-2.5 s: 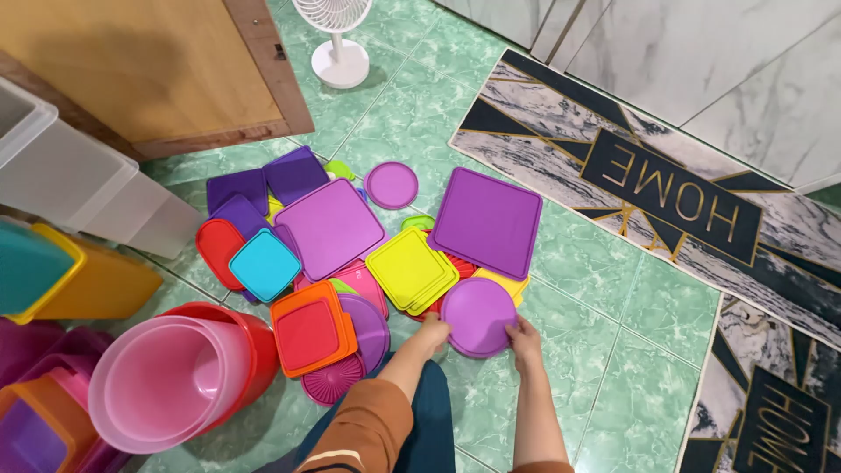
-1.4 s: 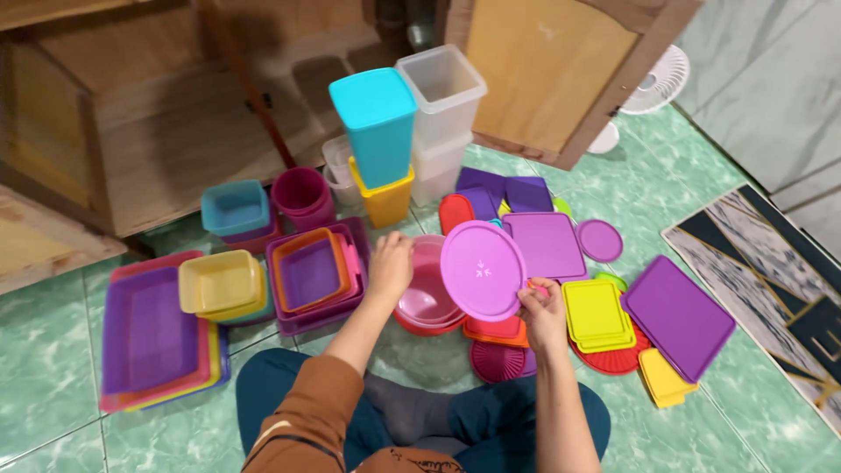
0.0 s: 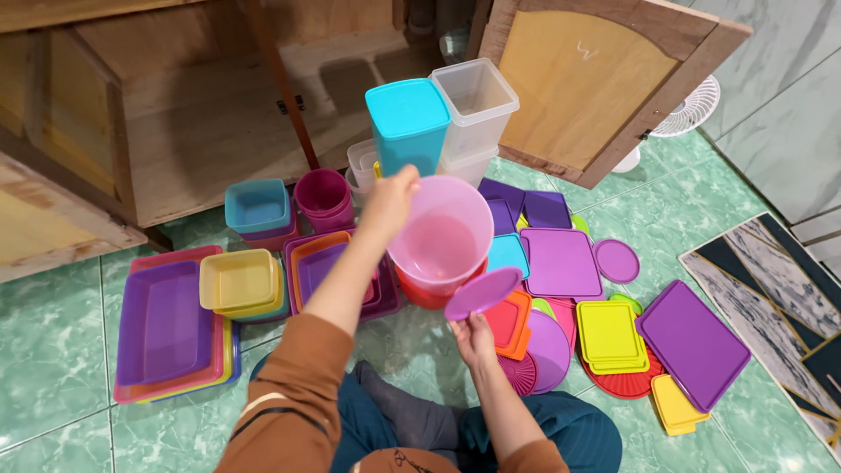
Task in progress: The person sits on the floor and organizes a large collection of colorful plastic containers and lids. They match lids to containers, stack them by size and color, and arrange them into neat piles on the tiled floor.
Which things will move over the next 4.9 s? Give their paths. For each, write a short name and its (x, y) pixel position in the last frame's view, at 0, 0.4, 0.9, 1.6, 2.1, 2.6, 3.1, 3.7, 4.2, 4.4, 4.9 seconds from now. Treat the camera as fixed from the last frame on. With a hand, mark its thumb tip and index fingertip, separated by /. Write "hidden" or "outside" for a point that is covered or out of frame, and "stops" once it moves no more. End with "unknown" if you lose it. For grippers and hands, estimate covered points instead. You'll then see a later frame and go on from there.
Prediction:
smaller round lilac canister lid: (484, 293) (498, 271) (543, 365) (436, 365) (440, 360) (435, 357) (436, 356) (436, 360) (435, 356) (432, 358) (443, 363)
tall translucent pink canister: (440, 233) (389, 255) (430, 360) (439, 380) (441, 375) (435, 374) (437, 375) (435, 376) (438, 377) stops
left hand: (417, 186)/(414, 182) (351, 212)/(349, 209) (400, 323)/(398, 323) (405, 348)/(399, 327) (436, 333)/(443, 306) (489, 356)/(493, 322) (489, 359)/(490, 327) (479, 369)/(472, 316) (468, 401)/(455, 318) (465, 402)/(456, 319) (426, 356)/(394, 315)
right hand: (473, 308)/(464, 300) (493, 294)/(485, 287) (528, 372)/(527, 358) (478, 368)/(482, 351) (458, 337)/(464, 304) (468, 340)/(467, 326) (467, 344)/(469, 329) (461, 339)/(466, 308) (454, 339)/(459, 307) (450, 339)/(454, 309) (453, 355)/(479, 329)

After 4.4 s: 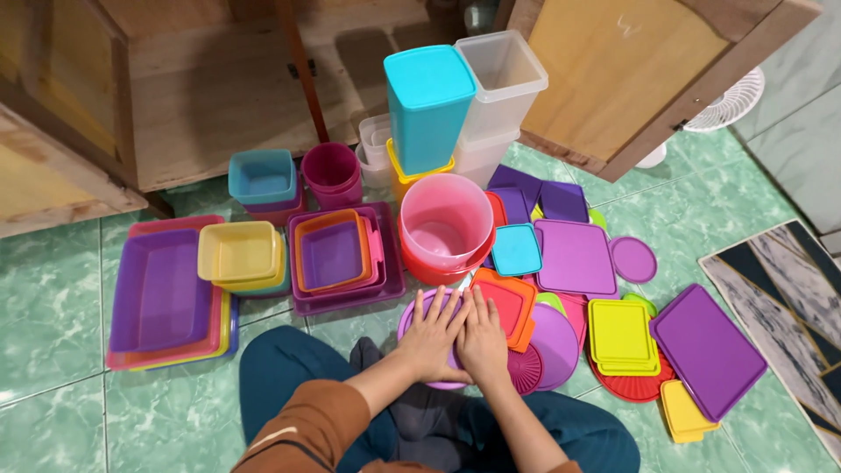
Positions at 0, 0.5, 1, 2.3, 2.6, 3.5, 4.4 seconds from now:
smaller round lilac canister lid: (442, 338) (451, 342) (450, 343) (449, 317) (487, 322) (567, 237) (455, 210)
tall translucent pink canister: (445, 360) (447, 361) (447, 357) (437, 327) (455, 326) (525, 229) (444, 239)
wide translucent pink canister: (447, 219) (447, 219) (447, 219) (447, 219) (447, 214) (439, 299) (431, 316)
round red container: (445, 263) (445, 263) (445, 263) (445, 263) (443, 259) (452, 326) (442, 343)
left hand: (471, 383)/(467, 299) (432, 334)/(402, 291) (430, 339)/(423, 317) (415, 276)/(422, 273) (420, 238)/(390, 224) (402, 271)/(413, 257) (396, 282)/(408, 273)
right hand: (459, 319)/(465, 288) (460, 335)/(489, 310) (460, 338)/(474, 310) (486, 316)/(479, 314) (525, 318)/(512, 323) (592, 258)/(568, 249) (484, 336)/(485, 312)

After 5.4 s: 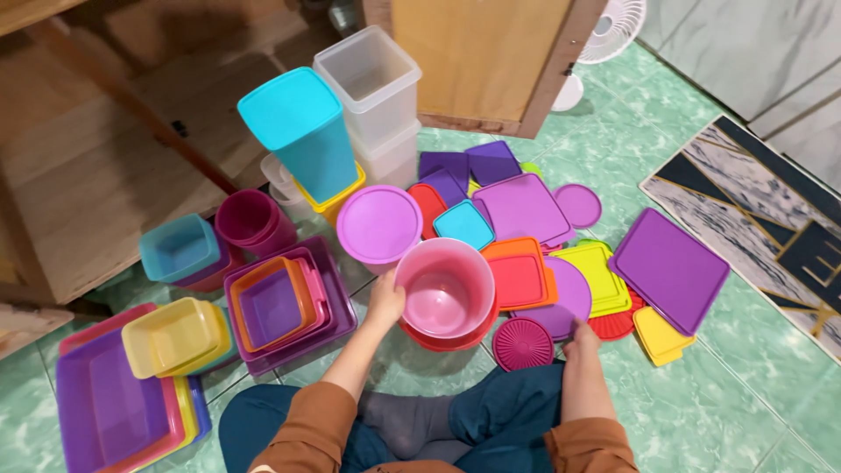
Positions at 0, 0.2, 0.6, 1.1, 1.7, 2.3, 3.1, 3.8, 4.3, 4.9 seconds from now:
larger round lilac canister lid: (562, 298) (566, 296) (606, 282) (657, 252) (435, 273) (415, 280) (377, 336) (379, 341) stops
wide translucent pink canister: (444, 288) (446, 284) (461, 283) (453, 277) (371, 324) (394, 321) (390, 349) stops
left hand: (398, 284)/(401, 267) (400, 280)/(404, 261) (419, 286)/(420, 264) (399, 285)/(403, 260) (313, 324)/(322, 298) (345, 323)/(347, 303) (343, 300)/(359, 297) (376, 300)/(375, 271) (430, 322)/(433, 286) (424, 308)/(419, 277)
right hand: (573, 305)/(576, 311) (573, 306)/(573, 305) (625, 300)/(638, 298) (671, 287)/(687, 284) (487, 281)/(497, 271) (468, 299)/(473, 288) (411, 376)/(390, 367) (403, 372)/(399, 352) (422, 330)/(433, 294) (415, 333)/(425, 285)

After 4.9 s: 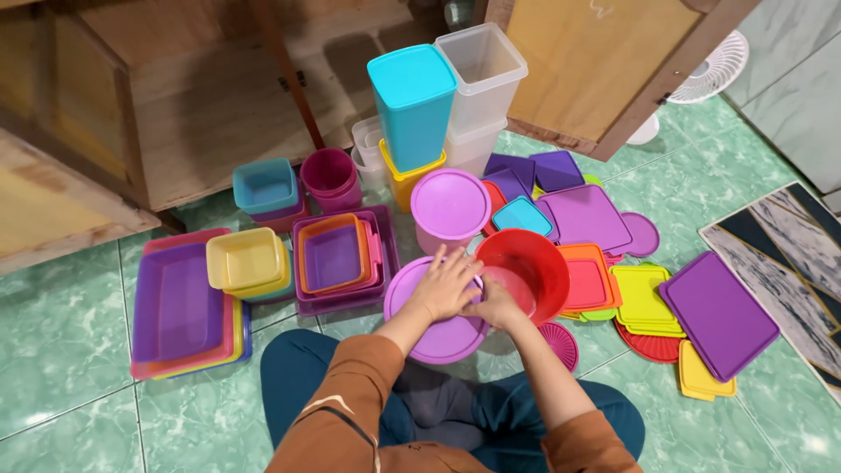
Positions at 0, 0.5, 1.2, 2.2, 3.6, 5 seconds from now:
smaller round lilac canister lid: (451, 204) (452, 202) (503, 184) (541, 164) (467, 149) (467, 149)
tall translucent pink canister: (443, 238) (442, 232) (467, 195) (494, 182) (455, 198) (455, 198)
larger round lilac canister lid: (436, 309) (440, 307) (420, 279) (435, 208) (447, 220) (447, 220)
wide translucent pink canister: (435, 326) (436, 320) (419, 296) (435, 242) stops
round red container: (523, 276) (523, 276) (523, 276) (523, 276) (508, 282) (504, 291)
left hand: (477, 291)/(478, 262) (406, 300)/(401, 288) (380, 280)/(380, 272) (416, 224)/(409, 214) (462, 289)/(462, 268) (593, 335)/(611, 312)
right hand: (460, 313)/(477, 273) (474, 225)/(486, 219) (513, 215)/(516, 204) (573, 205)/(572, 181) (555, 304)/(558, 285) (644, 342)/(629, 340)

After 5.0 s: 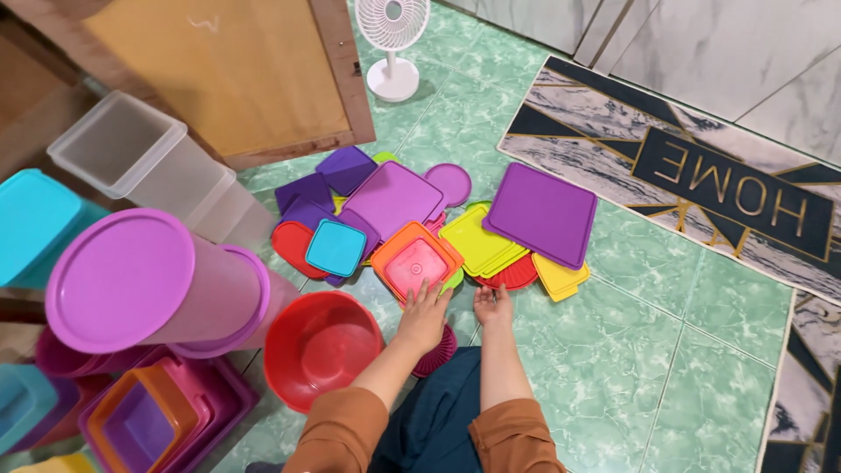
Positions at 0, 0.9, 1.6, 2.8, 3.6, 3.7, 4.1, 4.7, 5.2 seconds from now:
round red container: (323, 351) (323, 351) (333, 367) (329, 386) (332, 382) (333, 377) (336, 376) (341, 371) (346, 373)
round red ribbed lid: (507, 271) (501, 294) (323, 350) (320, 371) (322, 369) (324, 364) (326, 364) (335, 354) (343, 356)
stacked square orange and red lids: (415, 264) (397, 280) stops
left hand: (444, 320)/(448, 288) (450, 316)/(459, 297) (290, 376)/(261, 353) (348, 335)/(329, 304) (374, 361)/(348, 300) (374, 354)/(349, 297) (350, 335)/(323, 304) (239, 321)/(244, 317) (242, 327)/(218, 315)
right hand: (507, 277)/(497, 282) (475, 307)/(477, 301) (389, 320)/(392, 301) (350, 313)/(343, 294) (345, 314)/(342, 299) (348, 313)/(346, 300) (351, 311)/(360, 295) (375, 334)/(380, 318) (392, 357)/(393, 331)

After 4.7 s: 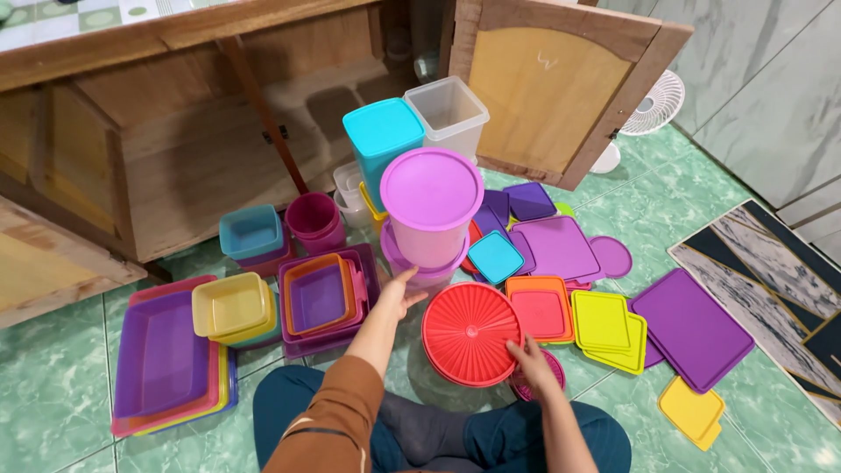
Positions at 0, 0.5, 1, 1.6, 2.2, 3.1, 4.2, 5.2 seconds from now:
smaller round lilac canister lid: (431, 189) (437, 192) (454, 201) (794, 306) outside outside hidden hidden
tall translucent pink canister: (428, 235) (433, 237) (439, 249) (697, 345) outside outside hidden (779, 451)
larger round lilac canister lid: (426, 255) (429, 254) (434, 261) (668, 357) (729, 471) (739, 462) hidden (741, 440)
wide translucent pink canister: (424, 279) (430, 281) (433, 283) (634, 380) outside (702, 462) hidden (676, 444)
round red container: (467, 349) (473, 354) (551, 332) outside outside outside hidden hidden
round red ribbed lid: (472, 334) (480, 338) (578, 329) outside outside outside hidden hidden
nested purple, pink and orange square containers: (322, 298) (322, 298) (322, 298) (322, 298) (322, 298) (322, 298) (315, 300) (422, 309)
left hand: (416, 266)/(408, 267) (418, 271)/(398, 253) (422, 277)/(401, 252) (625, 355)/(621, 318) (680, 464)/(669, 414) outside/(671, 416) (361, 318)/(344, 295) (429, 344)/(437, 329)
right hand: (507, 338)/(511, 330) (515, 365)/(519, 346) (615, 379)/(630, 360) outside outside outside (398, 326)/(407, 300) (478, 348)/(480, 336)

